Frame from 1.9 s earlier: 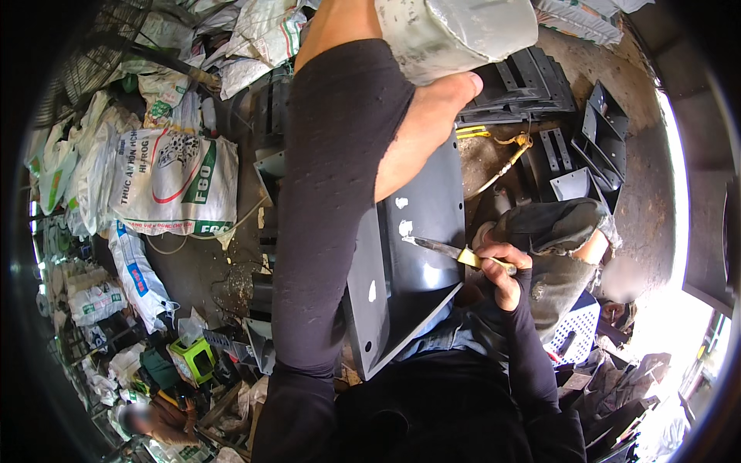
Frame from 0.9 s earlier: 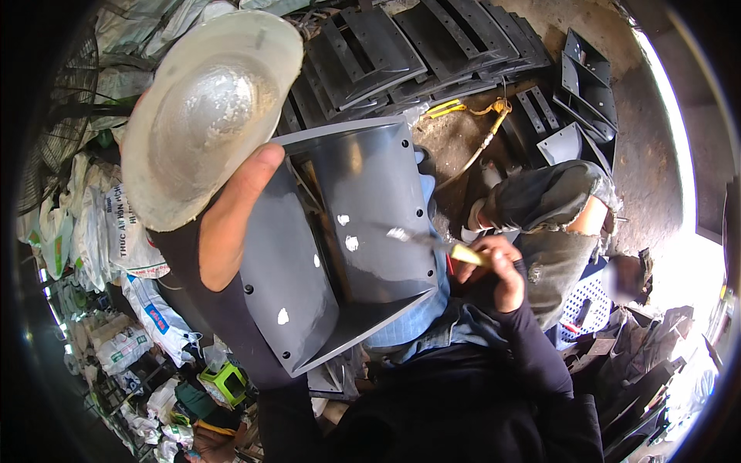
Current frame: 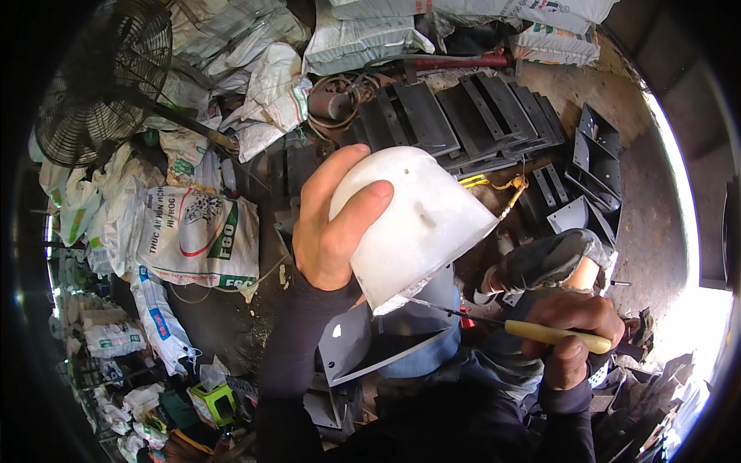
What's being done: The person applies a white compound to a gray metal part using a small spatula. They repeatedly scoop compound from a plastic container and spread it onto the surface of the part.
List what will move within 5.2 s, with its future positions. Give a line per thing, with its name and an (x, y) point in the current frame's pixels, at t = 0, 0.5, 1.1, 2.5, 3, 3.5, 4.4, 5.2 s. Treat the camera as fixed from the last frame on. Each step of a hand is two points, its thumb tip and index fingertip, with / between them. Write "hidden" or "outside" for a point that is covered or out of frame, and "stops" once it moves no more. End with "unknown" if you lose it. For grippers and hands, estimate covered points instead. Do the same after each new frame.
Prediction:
translucent plastic container: (411, 223) (402, 225) (362, 231) (314, 156) (322, 152) stops
yellow-handled spatula knife: (515, 329) (506, 327) (468, 362) (506, 271) (477, 279) stops
left hand: (401, 219)/(385, 183) (366, 220)/(361, 200) (302, 246)/(260, 199) (341, 180)/(278, 136) (351, 178)/(290, 127) (344, 173)/(299, 130) (348, 178)/(285, 132) (350, 179)/(295, 134)
right hand: (550, 352)/(541, 326) (553, 343)/(537, 326) (524, 401)/(511, 345) (535, 280)/(517, 271) (499, 290)/(489, 282) (488, 291)/(483, 283) stops

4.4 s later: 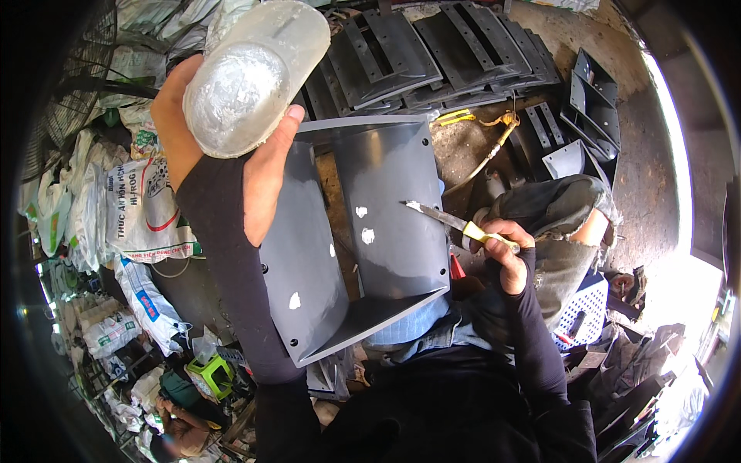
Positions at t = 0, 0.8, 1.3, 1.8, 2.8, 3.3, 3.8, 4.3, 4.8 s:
translucent plastic container: (255, 79) (256, 78) (257, 77) (257, 78) (255, 77) (255, 76) (255, 78) (258, 75) (343, 120)
yellow-handled spatula knife: (468, 228) (463, 227) (466, 220) (465, 233) (475, 231) (463, 226) (471, 226) (464, 227) (557, 264)
left hand: (294, 109)/(205, 62) (297, 109)/(217, 63) (296, 110)/(210, 61) (296, 109)/(209, 60) (298, 109)/(209, 64) (297, 108)/(212, 61) (296, 110)/(212, 61) (299, 112)/(213, 64) (351, 147)/(253, 54)
right hand: (487, 245)/(480, 235) (481, 243)/(475, 232) (485, 240)/(476, 229) (484, 249)/(477, 239) (501, 245)/(488, 235) (481, 242)/(475, 232) (493, 240)/(482, 232) (484, 244)/(476, 234) (615, 307)/(586, 277)

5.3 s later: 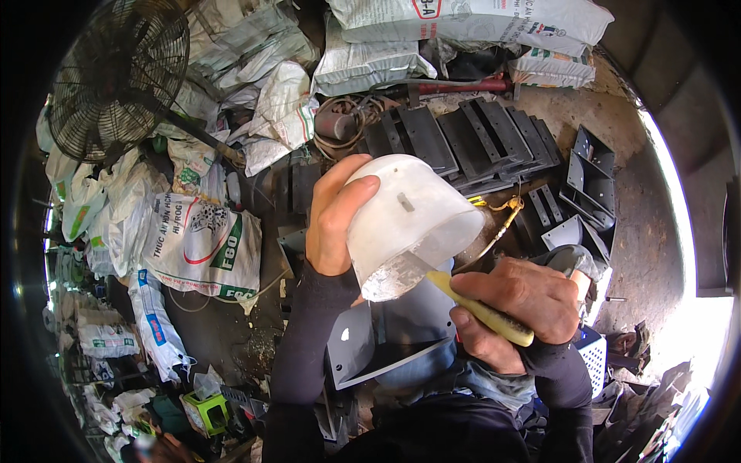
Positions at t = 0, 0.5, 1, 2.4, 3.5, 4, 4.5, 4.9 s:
translucent plastic container: (409, 222) (405, 223) (401, 217) (394, 214) (392, 202) (343, 162) (336, 163) (330, 164)
yellow-handled spatula knife: (457, 292) (459, 283) (479, 275) (456, 351) (516, 295) (489, 312) (475, 328) (479, 322)
left hand: (405, 225)/(368, 181) (392, 215)/(362, 180) (403, 223)/(356, 172) (397, 222)/(361, 178) (393, 215)/(356, 159) (362, 195)/(314, 139) unknown
right hand: (461, 313)/(461, 284) (471, 306)/(470, 273) (511, 293)/(499, 274) (472, 372)/(477, 360) (563, 295)/(530, 285) (511, 322)/(501, 317) (495, 335)/(489, 329) (497, 334)/(491, 327)

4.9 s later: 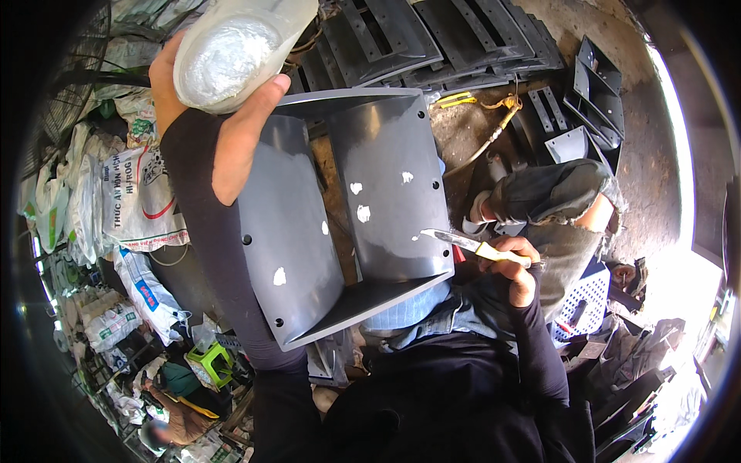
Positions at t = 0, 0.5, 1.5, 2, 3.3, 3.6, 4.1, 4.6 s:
translucent plastic container: (243, 50) (258, 49) (258, 49) (257, 47) (255, 46) (245, 52) (278, 50) (274, 52)
yellow-handled spatula knife: (480, 248) (478, 254) (475, 255) (475, 249) (473, 251) (490, 259) (470, 198) (467, 199)
left hand: (282, 79)/(204, 32) (288, 80)/(220, 23) (286, 83)/(219, 25) (290, 80)/(223, 24) (288, 83)/(218, 29) (285, 89)/(213, 34) (312, 81)/(236, 26) (311, 91)/(227, 27)
right hand: (503, 266)/(495, 254) (501, 268)/(492, 258) (500, 267)/(491, 254) (499, 264)/(491, 254) (500, 266)/(487, 257) (516, 271)/(505, 259) (499, 209)/(486, 201) (492, 210)/(481, 201)

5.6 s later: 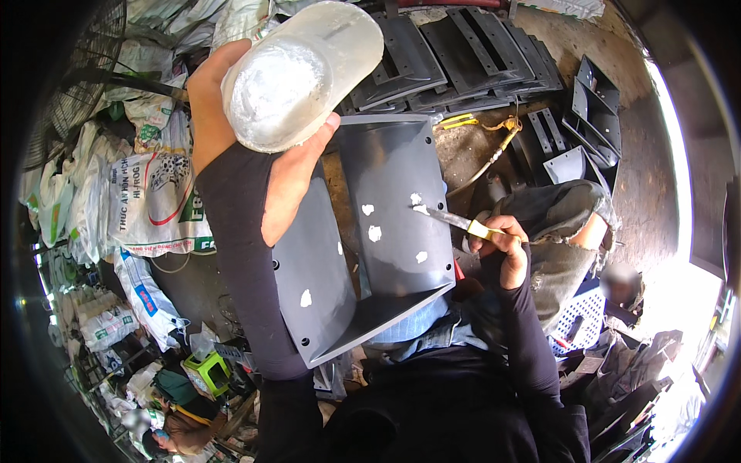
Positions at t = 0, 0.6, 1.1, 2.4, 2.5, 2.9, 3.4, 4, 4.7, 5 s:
translucent plastic container: (299, 76) (383, 72) (500, 69) (338, 147) (384, 173) (462, 180) (458, 170) (483, 194) (512, 159) (544, 139)
yellow-handled spatula knife: (474, 227) (531, 214) (512, 208) (671, 213) (661, 207) hidden hidden hidden (581, 135) (611, 126)
gray metal part: (358, 235) (358, 235) (384, 321) (668, 147) (651, 149) (597, 104) stops
gray metal part: hidden hidden (282, 370) (282, 370) (282, 370) (282, 370) (282, 370) (282, 370) (282, 370) (303, 352)
left hand: (334, 121)/(258, 49) (384, 105)/(329, 13) (443, 114)/(420, 14) (361, 176)/(353, 151) (409, 203)/(378, 157) (471, 205)/(428, 159) (473, 199)/(427, 151) (493, 223)/(447, 173) (289, 313)/(276, 318) (303, 359)/(297, 380)
right hand: (498, 236)/(486, 227) (566, 226)/(546, 216) (513, 223)/(505, 212) (662, 197)/(670, 199) (653, 191)/(663, 198) (617, 135)/(628, 132) (613, 126)/(621, 121) (635, 171)/(634, 150) (571, 148)/(565, 139) (599, 133)/(594, 129)

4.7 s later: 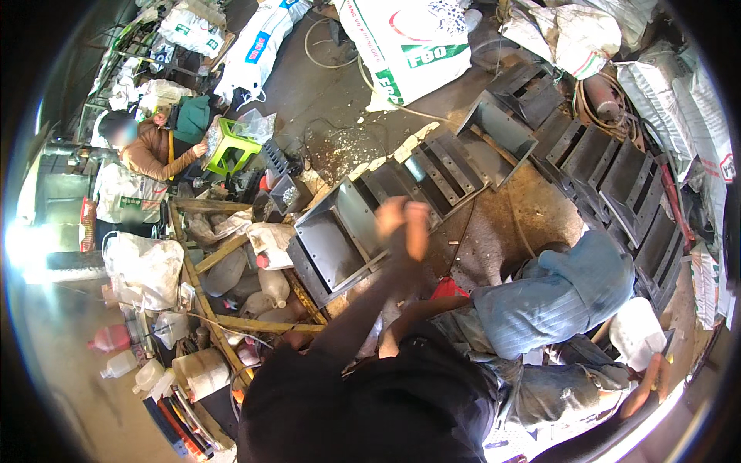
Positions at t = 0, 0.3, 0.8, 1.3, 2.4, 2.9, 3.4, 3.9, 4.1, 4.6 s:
translucent plastic container: (638, 332) (647, 341) (643, 349) (651, 359) (680, 301) (681, 305) (690, 279) (687, 269) (683, 255) (691, 239)
yellow-handled spatula knife: (665, 361) (668, 373) (666, 375) (667, 394) (690, 355) (690, 353) (598, 340) (596, 341) (592, 336) (584, 328)
gray metal part: (337, 237) (339, 236) (331, 237) (354, 185) (634, 326) (646, 320) (597, 280) (592, 274) (588, 268) (583, 259)
left hand: (429, 221)/(408, 207) (329, 239)/(300, 244) (318, 241)/(311, 244) (284, 163)/(290, 160) (675, 327)/(710, 292) (705, 302)/(707, 263) unknown
right hand: (660, 360)/(656, 354) (664, 370)/(661, 366) (657, 377)/(657, 372) (661, 387)/(656, 385) (694, 327)/(685, 325) (698, 329)/(687, 324) (544, 308)/(597, 313) (569, 316)/(591, 318) (551, 318)/(584, 314) (545, 314)/(570, 309)

